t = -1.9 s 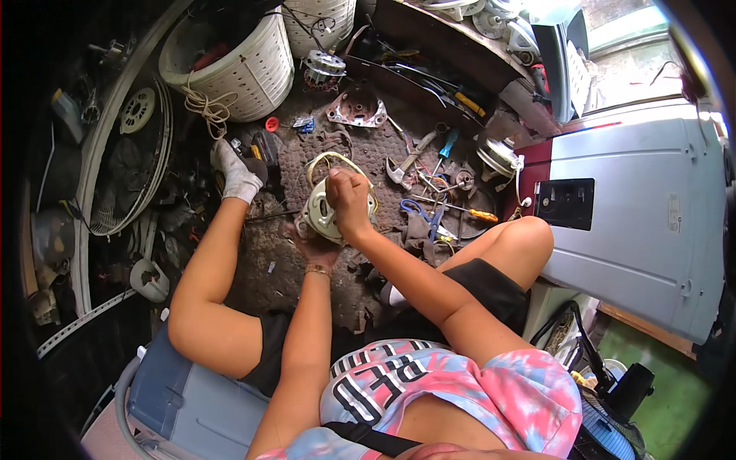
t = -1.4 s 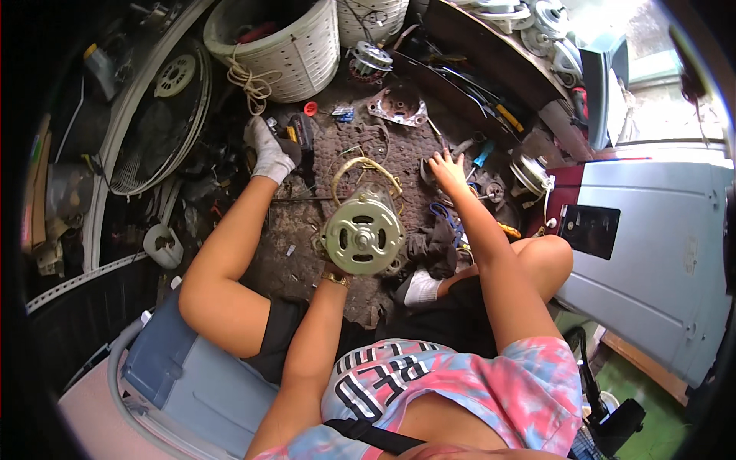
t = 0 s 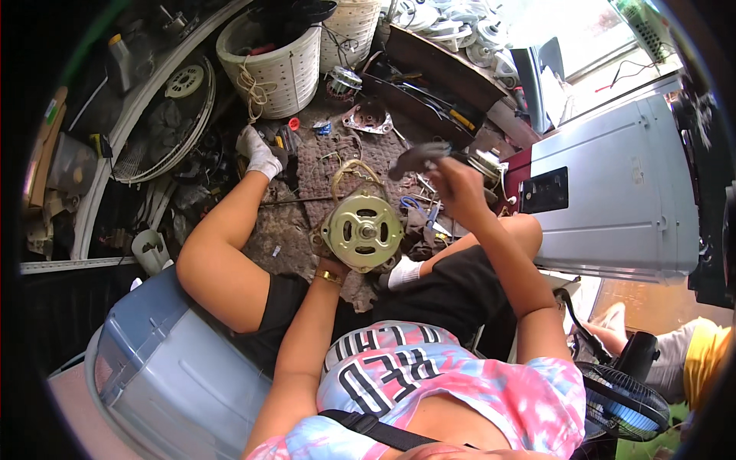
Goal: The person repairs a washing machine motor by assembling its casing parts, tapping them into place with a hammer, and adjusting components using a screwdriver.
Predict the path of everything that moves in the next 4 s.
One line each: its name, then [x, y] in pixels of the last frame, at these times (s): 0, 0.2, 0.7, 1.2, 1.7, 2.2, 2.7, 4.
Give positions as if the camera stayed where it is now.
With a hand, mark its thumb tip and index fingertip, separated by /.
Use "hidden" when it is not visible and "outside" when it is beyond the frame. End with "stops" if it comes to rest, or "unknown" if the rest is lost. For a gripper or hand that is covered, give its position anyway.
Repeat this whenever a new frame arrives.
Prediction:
washing machine motor: [363, 230] [356, 222] [343, 217] [339, 206] [349, 221] [373, 235] [369, 233] [377, 197]
claw hammer: [423, 160] [428, 174] [443, 183] [391, 237] [413, 204] [429, 181] stops
left hand: [330, 216]/[351, 208] [318, 218]/[340, 206] [308, 214]/[331, 200] [302, 214]/[329, 196] [314, 216]/[334, 205] [339, 221]/[362, 213] [337, 218]/[359, 211] [359, 202]/[359, 200]
right hand: [429, 175]/[430, 166] [436, 187]/[434, 178] [443, 195]/[442, 185] [406, 240]/[393, 232] [389, 215]/[382, 191] [405, 234]/[408, 226] [405, 231]/[405, 222] [390, 199]/[393, 201]

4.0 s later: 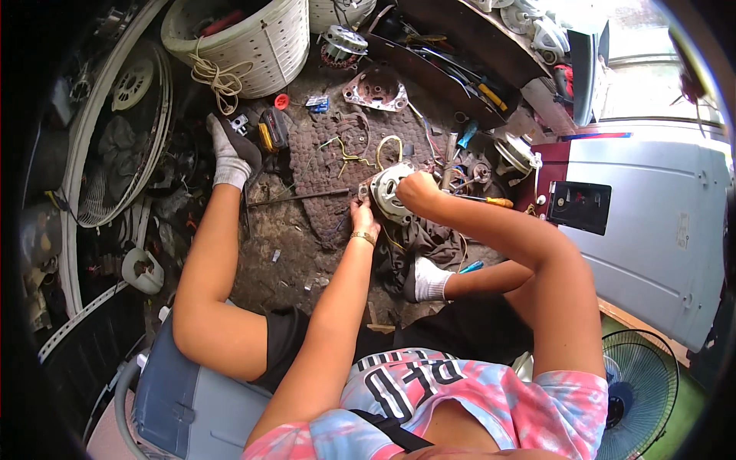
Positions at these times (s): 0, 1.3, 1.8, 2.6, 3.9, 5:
washing machine motor: [390, 192] [409, 194] [409, 193] [418, 194] [416, 191] [403, 192]
left hand: [367, 194]/[367, 190] [362, 182]/[360, 181] [372, 188]/[373, 188] [384, 184]/[385, 186] [410, 198]/[395, 186] [377, 188]/[379, 188]
right hand: [407, 200]/[410, 202] [430, 197]/[433, 189] [429, 196]/[432, 189] [441, 196]/[443, 187] [433, 196]/[439, 182] [417, 200]/[428, 183]

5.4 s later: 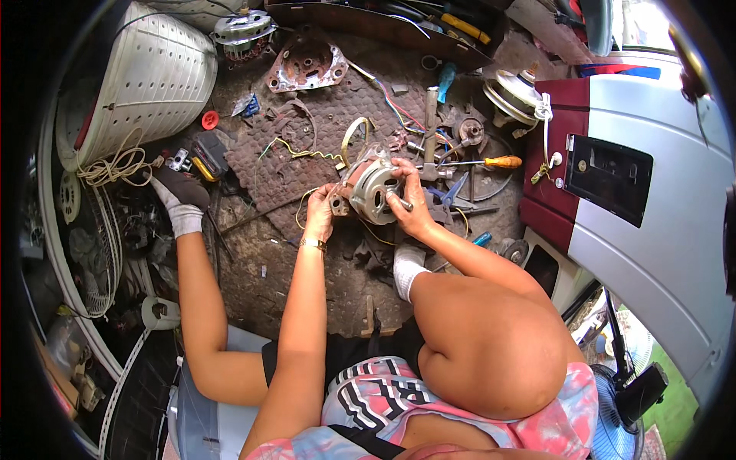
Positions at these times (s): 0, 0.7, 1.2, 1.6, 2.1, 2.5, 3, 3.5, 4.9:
washing machine motor: [370, 189] [357, 195] [358, 197] [358, 196] [348, 195] [351, 200] [344, 191] [350, 198] [348, 196]
left hand: [338, 188]/[340, 189] [346, 211]/[326, 196] [366, 206]/[335, 205] [364, 206]/[333, 199] [359, 208]/[327, 201] [363, 209]/[331, 208] [358, 207]/[325, 203] [361, 209]/[329, 204] [358, 209]/[324, 200]
right hand: [388, 197]/[394, 175] [377, 197]/[376, 166] [346, 120]/[339, 117] [346, 114]/[348, 110] [362, 201]/[359, 191] [368, 202]/[367, 194] [364, 200]/[362, 191] [366, 207]/[364, 197] [365, 209]/[367, 197]

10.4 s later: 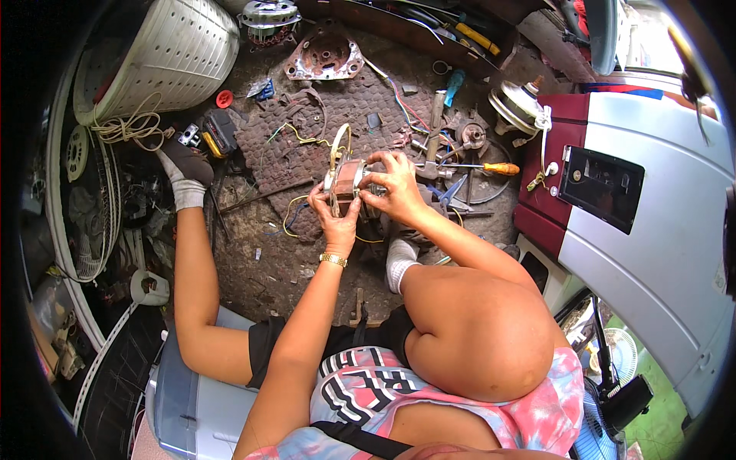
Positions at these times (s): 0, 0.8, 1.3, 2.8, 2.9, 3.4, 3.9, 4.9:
T-handle socket wrench: hidden hidden hidden [447, 142] [440, 140] [459, 134] [393, 196] [396, 192]
right hand: [365, 197]/[365, 187] [365, 196]/[363, 185] [373, 202]/[355, 189] [444, 161]/[437, 144] [446, 158]/[434, 142] [445, 145]/[445, 139] [402, 208]/[392, 198] [398, 187]/[397, 196]

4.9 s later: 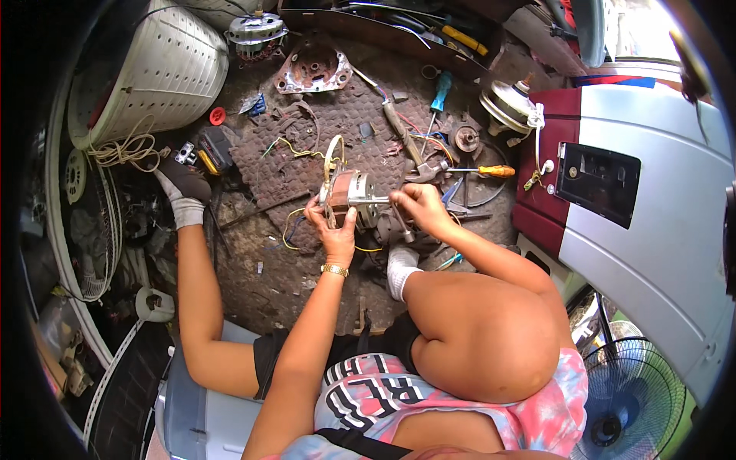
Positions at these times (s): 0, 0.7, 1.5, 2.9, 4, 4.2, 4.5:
T-handle socket wrench: [391, 201] [388, 196] [387, 199] [388, 200] [392, 183] [396, 177] [397, 178]
left hand: [352, 210]/[321, 200] [351, 211]/[322, 204] [346, 212]/[316, 202] [348, 207]/[322, 204] [355, 200]/[343, 202] [359, 196]/[348, 197] [360, 199]/[349, 199]
right hand: [392, 195]/[392, 205] [395, 195]/[404, 215] [384, 205]/[387, 204] [364, 193]/[373, 196] [395, 171]/[414, 158] [401, 164]/[424, 147] [401, 163]/[418, 151]

